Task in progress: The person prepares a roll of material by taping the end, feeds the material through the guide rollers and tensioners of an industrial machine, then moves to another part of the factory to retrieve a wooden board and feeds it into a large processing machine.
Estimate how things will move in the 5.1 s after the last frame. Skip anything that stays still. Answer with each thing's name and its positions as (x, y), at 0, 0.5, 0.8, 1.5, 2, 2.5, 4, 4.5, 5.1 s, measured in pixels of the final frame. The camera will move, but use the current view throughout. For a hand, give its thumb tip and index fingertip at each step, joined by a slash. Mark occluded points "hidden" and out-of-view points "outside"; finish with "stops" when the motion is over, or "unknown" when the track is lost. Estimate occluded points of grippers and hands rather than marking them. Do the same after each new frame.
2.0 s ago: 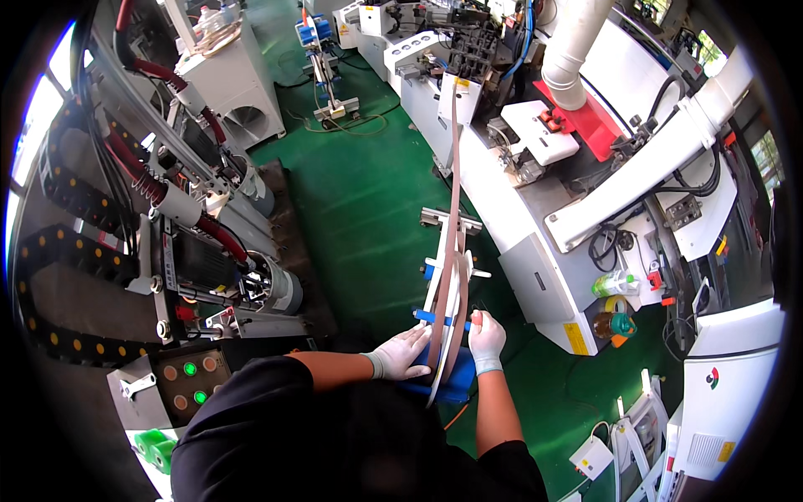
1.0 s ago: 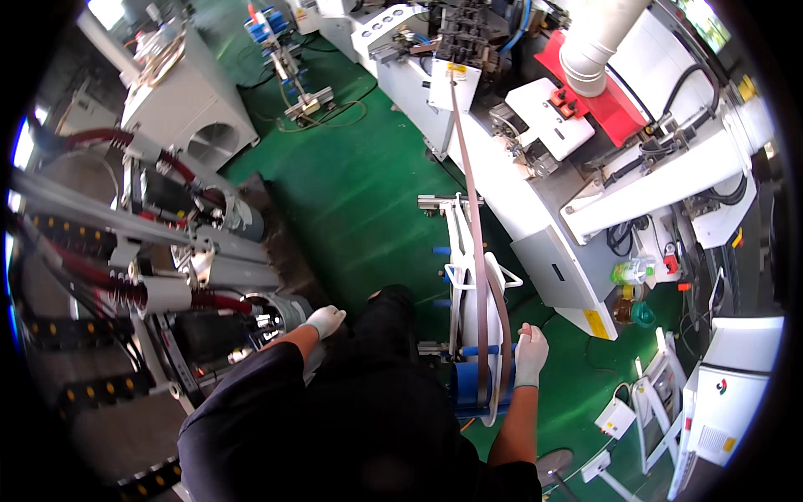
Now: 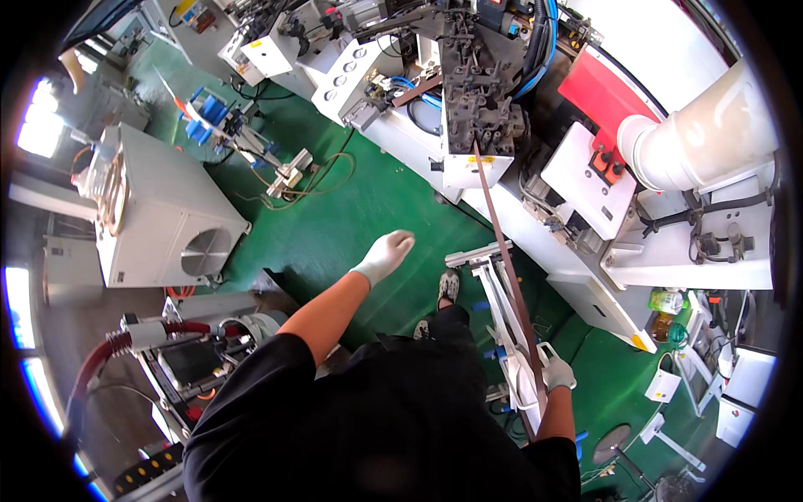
long brown edge-banding strip on a roll: (536, 364) (529, 373) (531, 407) (536, 376) (531, 376) (569, 367) (535, 235) (528, 260) (522, 233)
left hand: (410, 240)/(409, 237) (438, 150)/(435, 135) (438, 148)/(441, 146) (382, 163)/(380, 169) (381, 178)/(381, 183) (538, 234)/(553, 228) (470, 57)/(480, 58) (465, 68)/(475, 73) (473, 68)/(483, 71)
right hand: (541, 366)/(548, 366) (534, 393)/(552, 378) (536, 421)/(544, 412) (542, 387)/(545, 387) (531, 388)/(533, 388) (549, 328)/(551, 324) (524, 217)/(530, 210) (505, 219)/(503, 211) (503, 185)/(508, 182)

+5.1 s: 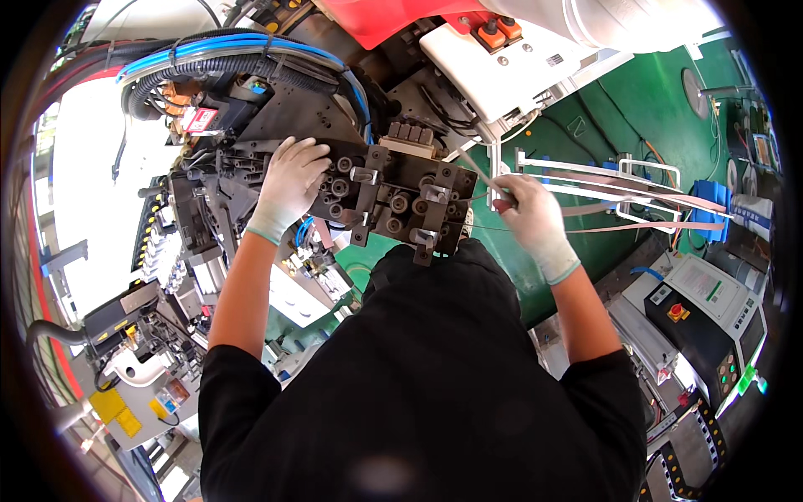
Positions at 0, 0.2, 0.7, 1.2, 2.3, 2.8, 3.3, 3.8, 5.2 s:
long brown edge-banding strip on a roll: (567, 211) (559, 208) (663, 227) (713, 228) (621, 201) (605, 198) (605, 202) (618, 216) (579, 217)
short brown edge-banding offcut: (329, 173) (319, 171) (474, 136) (595, 85) (691, 158) (525, 219) (590, 129) (753, 279) (355, 251)
left hand: (318, 170)/(324, 159) (294, 170)/(292, 149) (509, 235)/(500, 197) (551, 243)/(543, 232) (600, 284)/(593, 278) (619, 264)/(612, 257) (591, 253)/(590, 246) (626, 358)/(640, 347) (370, 282)/(378, 278)
right hand: (502, 199)/(499, 190) (501, 207)/(500, 205) (675, 228)/(677, 217) (710, 227)/(712, 216) (610, 197)/(604, 188) (547, 196)/(542, 191) (544, 205)/(542, 202) (557, 219)/(549, 214) (538, 213)/(532, 209)

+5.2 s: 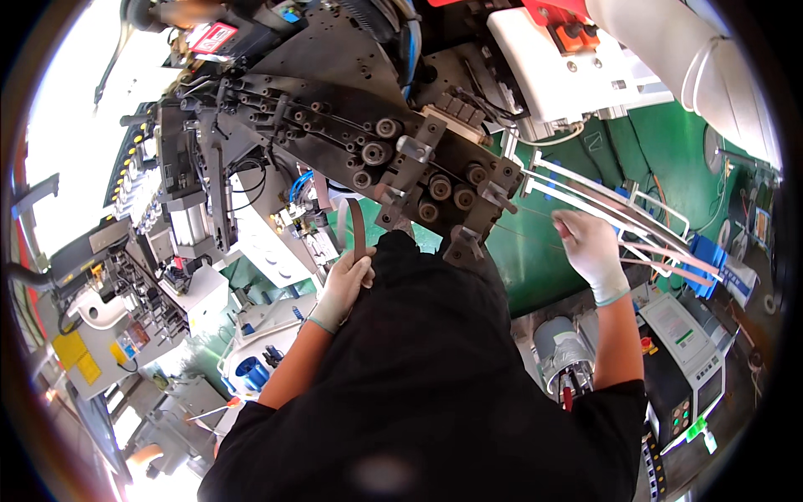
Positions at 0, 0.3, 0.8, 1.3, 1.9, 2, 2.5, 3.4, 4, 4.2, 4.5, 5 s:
long brown edge-banding strip on a roll: (602, 245) (571, 233) (585, 230) (603, 235) (610, 239) (606, 245) (614, 248) (609, 260) stops
short brown edge-banding offcut: (355, 220) (342, 202) (357, 203) (365, 198) (377, 197) (377, 194) (374, 192) (359, 183) (283, 308) (249, 303) (220, 282) (237, 280)
left hand: (367, 258)/(375, 254) (374, 226)/(386, 226) (388, 211)/(400, 210) (406, 195)/(417, 204) (420, 199)/(430, 209) (422, 198)/(432, 209) (432, 204)/(433, 209) (380, 219)/(384, 220) (289, 323)/(286, 310) (237, 322)/(247, 311) (200, 282)/(219, 263) (236, 297)/(269, 271)
right hand: (563, 229)/(558, 222) (531, 217)/(531, 206) (530, 222)/(523, 200) (552, 218)/(551, 212) (564, 219)/(563, 215) (553, 220)/(551, 219) (560, 213)/(566, 195) (606, 177)/(596, 123) (279, 329)/(268, 275) (254, 312)/(254, 259) (203, 281)/(253, 219) (211, 291)/(239, 221)

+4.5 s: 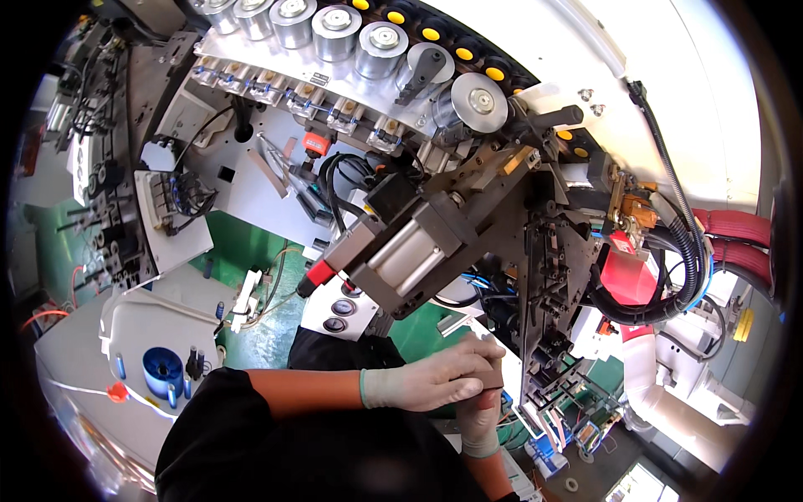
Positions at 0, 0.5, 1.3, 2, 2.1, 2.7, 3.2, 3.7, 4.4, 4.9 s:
short brown edge-banding offcut: (487, 397) (473, 391) (454, 424) (452, 462) (445, 457) (499, 415) (454, 409) (443, 446) (470, 456) (527, 451)
left hand: (480, 392)/(497, 379) (472, 408)/(488, 390) (458, 421)/(447, 406) (445, 459)/(444, 453) (442, 454)/(438, 447) (461, 413)/(462, 397) (455, 405)/(462, 406) (424, 424)/(425, 423) (470, 442)/(471, 442) (522, 435)/(526, 433)
right hand: (498, 398)/(494, 337) (455, 395)/(501, 338) (505, 414)/(514, 394) (458, 467)/(471, 461) (457, 461)/(464, 457) (517, 423)/(530, 412) (445, 406)/(445, 397) (461, 474)/(456, 461) (459, 496)/(459, 489) (524, 476)/(525, 472)

